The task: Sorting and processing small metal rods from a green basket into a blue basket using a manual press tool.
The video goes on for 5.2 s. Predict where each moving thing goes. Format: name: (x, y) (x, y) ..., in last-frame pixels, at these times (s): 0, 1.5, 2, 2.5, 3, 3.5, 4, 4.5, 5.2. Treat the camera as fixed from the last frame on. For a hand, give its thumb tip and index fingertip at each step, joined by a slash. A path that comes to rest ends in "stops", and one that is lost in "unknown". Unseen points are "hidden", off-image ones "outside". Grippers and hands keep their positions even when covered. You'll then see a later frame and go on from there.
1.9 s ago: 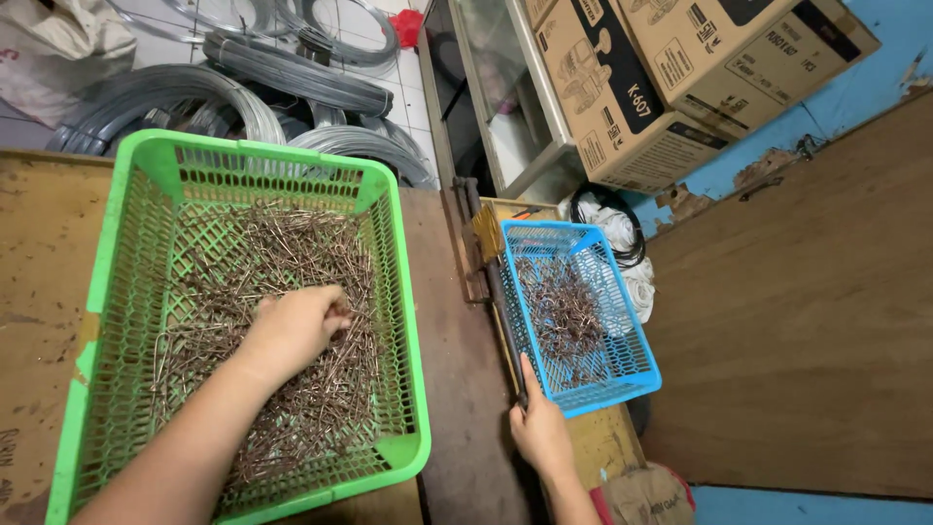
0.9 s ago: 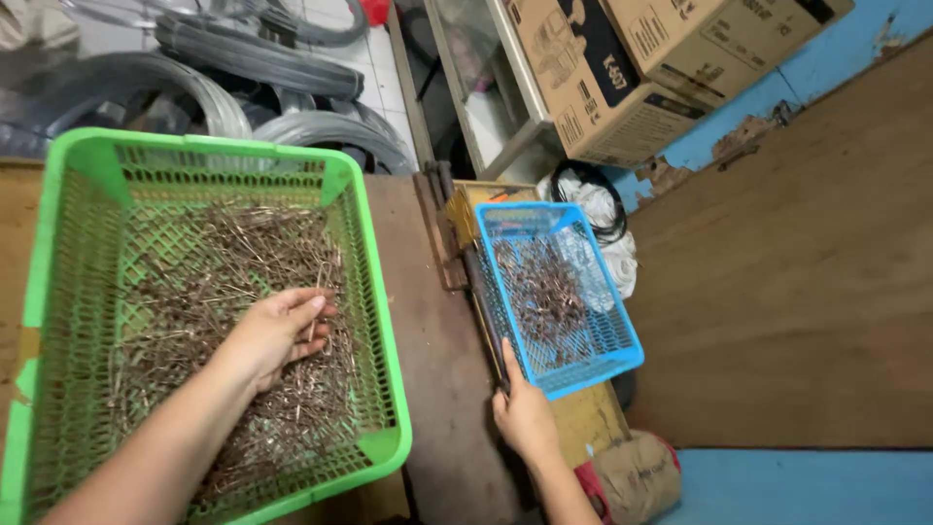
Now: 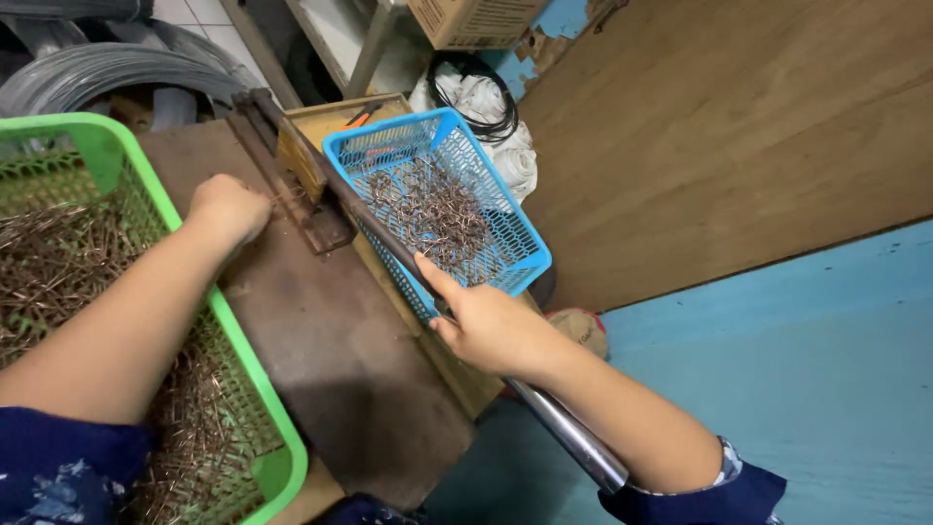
long metal press lever: (426, 283) (435, 282) (416, 292) (414, 295) (404, 298) (398, 305) (404, 304) (404, 313) (398, 311)
small bunch of copper-colored rods: hidden (288, 193) (295, 189) (302, 185) (311, 184) (318, 183) (324, 189) stops
left hand: (260, 196)/(254, 201) (278, 191)/(276, 199) (294, 200)/(294, 195) (281, 190)/(264, 178) (279, 200)/(275, 195) (283, 201)/(280, 198) (454, 274)/(447, 234) (459, 280)/(441, 240) (450, 282)/(442, 239)
right hand: (438, 327)/(420, 260) (455, 328)/(431, 257) (436, 345)/(416, 275) (432, 343)/(421, 275) (423, 350)/(414, 283) (415, 353)/(408, 291) (413, 350)/(414, 314) (410, 360)/(409, 319) (406, 351)/(407, 329)

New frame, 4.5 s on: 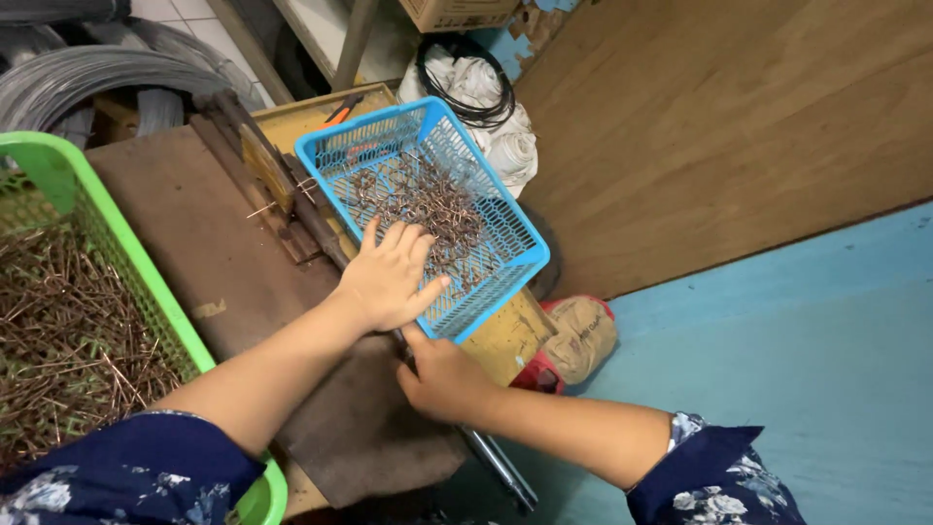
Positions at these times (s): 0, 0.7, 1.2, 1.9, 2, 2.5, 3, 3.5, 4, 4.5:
long metal press lever: (391, 321) (386, 319) (384, 326) (379, 324) (376, 319) (395, 298) (402, 280) (368, 315) (373, 319) (397, 320)
small bunch of copper-colored rods: (277, 201) (277, 201) (277, 201) (277, 201) (277, 201) (262, 213) (253, 272) hidden hidden hidden
left hand: (446, 284)/(427, 242) (437, 286)/(427, 241) (437, 286)/(426, 244) (282, 246)/(259, 220) (247, 220)/(215, 203) (241, 202)/(242, 207) (201, 295)/(200, 296) (222, 187)/(207, 102) (153, 379)/(119, 333) (120, 376)/(61, 334)
right hand: (398, 371)/(397, 326) (396, 359)/(397, 336) (394, 361)/(404, 343) (388, 379)/(385, 311) (387, 372)/(390, 302) (421, 354)/(398, 276) (433, 336)/(398, 248) (392, 368)/(380, 299) (395, 368)/(385, 303) (416, 361)/(401, 301)

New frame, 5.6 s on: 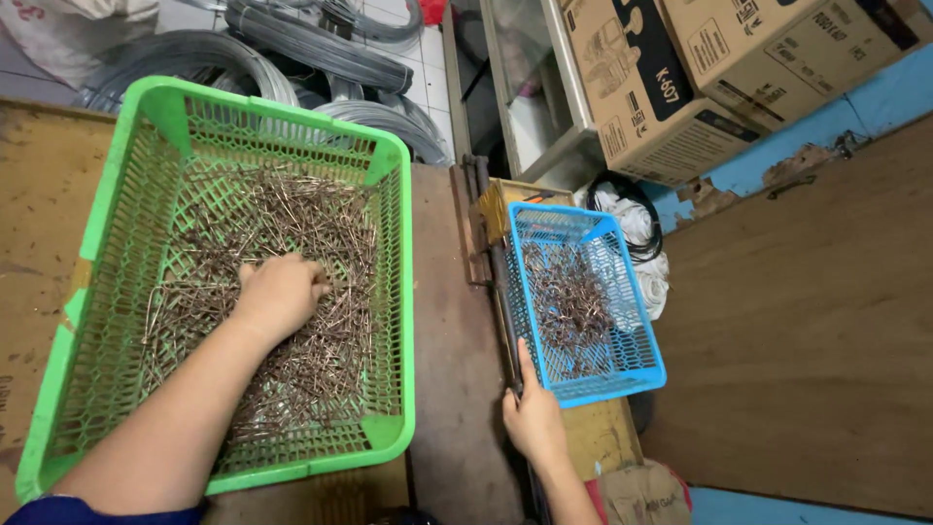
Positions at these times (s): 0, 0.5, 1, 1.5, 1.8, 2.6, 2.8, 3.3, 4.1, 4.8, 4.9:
long metal press lever: (515, 365) (513, 367) (513, 363) (511, 363) (513, 364) (571, 330) (574, 329) (572, 330) (566, 339) (518, 353) (518, 354)
small bunch of copper-colored rods: hidden (325, 261) (325, 262) (312, 234) (321, 247) (447, 235) (454, 236) (450, 235) (456, 237) (469, 237) (471, 234)
left hand: (329, 285)/(323, 287) (312, 246)/(319, 252) (318, 265)/(329, 251) (315, 248)/(312, 237) (322, 258)/(322, 244) (428, 240)/(430, 237) (432, 240)/(432, 235) (430, 237)/(427, 233) (441, 241)/(445, 235) (448, 240)/(446, 233) (449, 237)/(450, 231)
right hand: (515, 398)/(526, 342) (509, 397)/(523, 343) (510, 394)/(524, 341) (509, 393)/(524, 340) (510, 396)/(525, 342) (572, 379)/(568, 316) (577, 378)/(571, 314) (582, 377)/(573, 312) (570, 385)/(574, 320) (520, 404)/(532, 345) (519, 403)/(531, 343)

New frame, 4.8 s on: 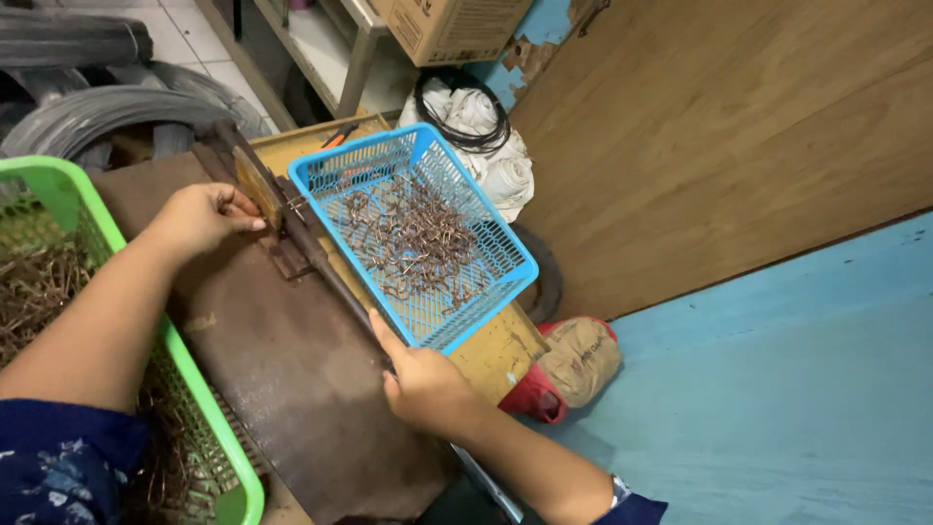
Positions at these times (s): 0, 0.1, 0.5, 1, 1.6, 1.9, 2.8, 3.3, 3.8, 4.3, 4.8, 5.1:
long metal press lever: (369, 327) (369, 327) (379, 332) (377, 334) (372, 333) (370, 338) (379, 338) (380, 336) (379, 333) (378, 329) (384, 318) (411, 275)
small bunch of copper-colored rods: (280, 213) (279, 210) (278, 217) (278, 217) (278, 217) hidden hidden hidden (278, 221) (277, 223) (273, 225) (288, 231)
left hand: (257, 227)/(251, 220) (253, 225)/(251, 216) (385, 268)/(384, 234) (416, 284)/(405, 245) (414, 286)/(401, 255) (413, 285)/(404, 253) (410, 284)/(401, 251) (412, 285)/(406, 250) (262, 217)/(245, 209) (262, 224)/(254, 222) (259, 230)/(259, 225) (263, 234)/(266, 237)
right hand: (392, 378)/(381, 311) (392, 376)/(380, 309) (394, 377)/(391, 315) (391, 386)/(389, 319) (384, 374)/(388, 326) (380, 372)/(389, 333) (392, 373)/(396, 330) (401, 378)/(394, 327) (397, 371)/(392, 316) (395, 369)/(384, 312) (405, 366)/(381, 292) (410, 302)/(378, 221)

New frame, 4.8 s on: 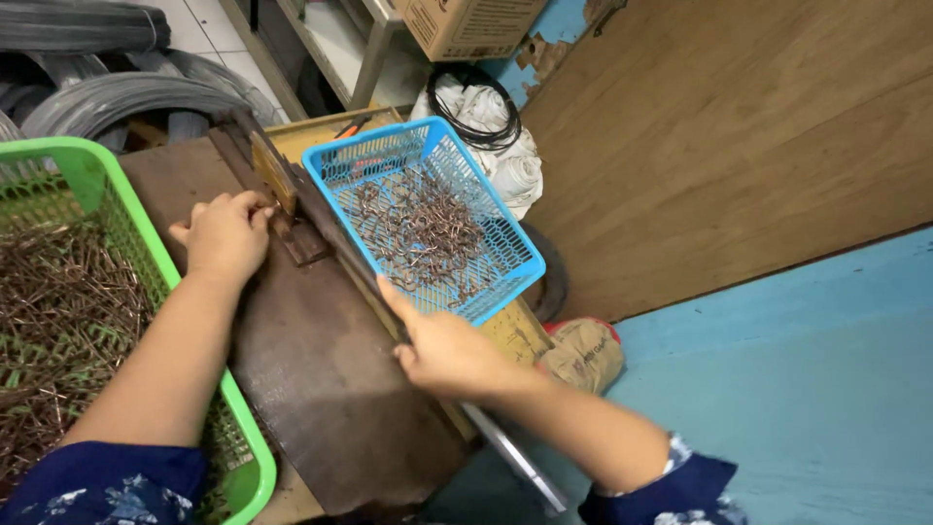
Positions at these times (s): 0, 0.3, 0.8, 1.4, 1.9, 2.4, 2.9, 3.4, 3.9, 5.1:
long metal press lever: (385, 305) (414, 260) (385, 316) (374, 329) (382, 330) (397, 324) (407, 322) (407, 319) (399, 323) (389, 320)
left hand: (265, 214)/(264, 210) (269, 219)/(271, 222) (225, 274)/(216, 277) (209, 268)/(198, 252) (160, 299)/(150, 297) (188, 321)/(115, 278) (143, 355)/(145, 310) (157, 346)/(142, 312) (179, 351)/(148, 313) (178, 299)/(172, 315)
right hand: (404, 354)/(384, 279) (412, 287)/(384, 206) (399, 365)/(390, 290) (388, 371)/(384, 306) (390, 364)/(393, 302) (403, 356)/(403, 301) (410, 351)/(409, 296) (413, 346)/(412, 291) (407, 356)/(401, 297) (398, 355)/(392, 294)

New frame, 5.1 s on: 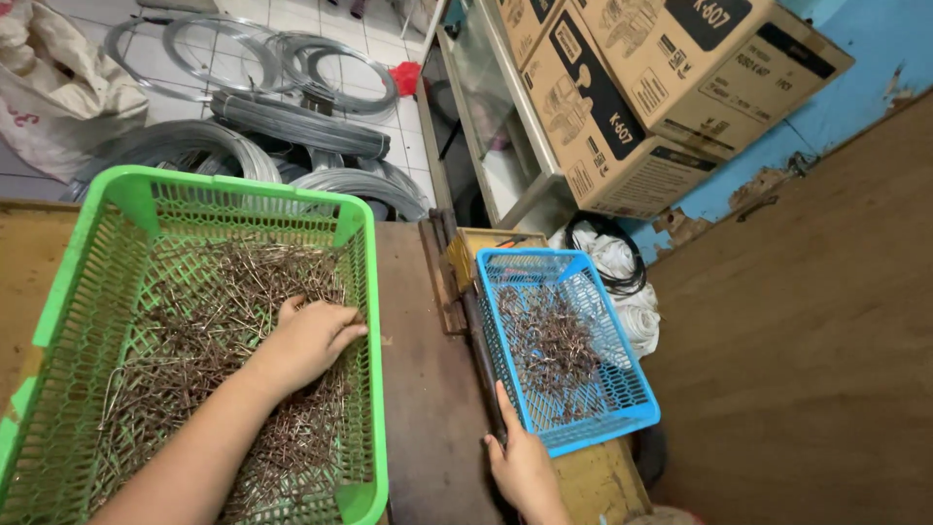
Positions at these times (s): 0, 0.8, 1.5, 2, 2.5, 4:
long metal press lever: (494, 408) (494, 408) (519, 392) (536, 379) (530, 384) (509, 389)
small bunch of copper-colored rods: hidden (341, 321) (425, 292) (426, 285) (423, 290) (445, 285)
left hand: (362, 332)/(350, 344) (331, 324)/(341, 318) (402, 299)/(398, 298) (406, 289)/(406, 288) (404, 296)/(403, 296) (427, 296)/(425, 282)
right hand: (493, 445)/(504, 385) (493, 446)/(503, 387) (526, 438)/(522, 368) (544, 427)/(534, 363) (541, 430)/(532, 365) (513, 449)/(511, 383)

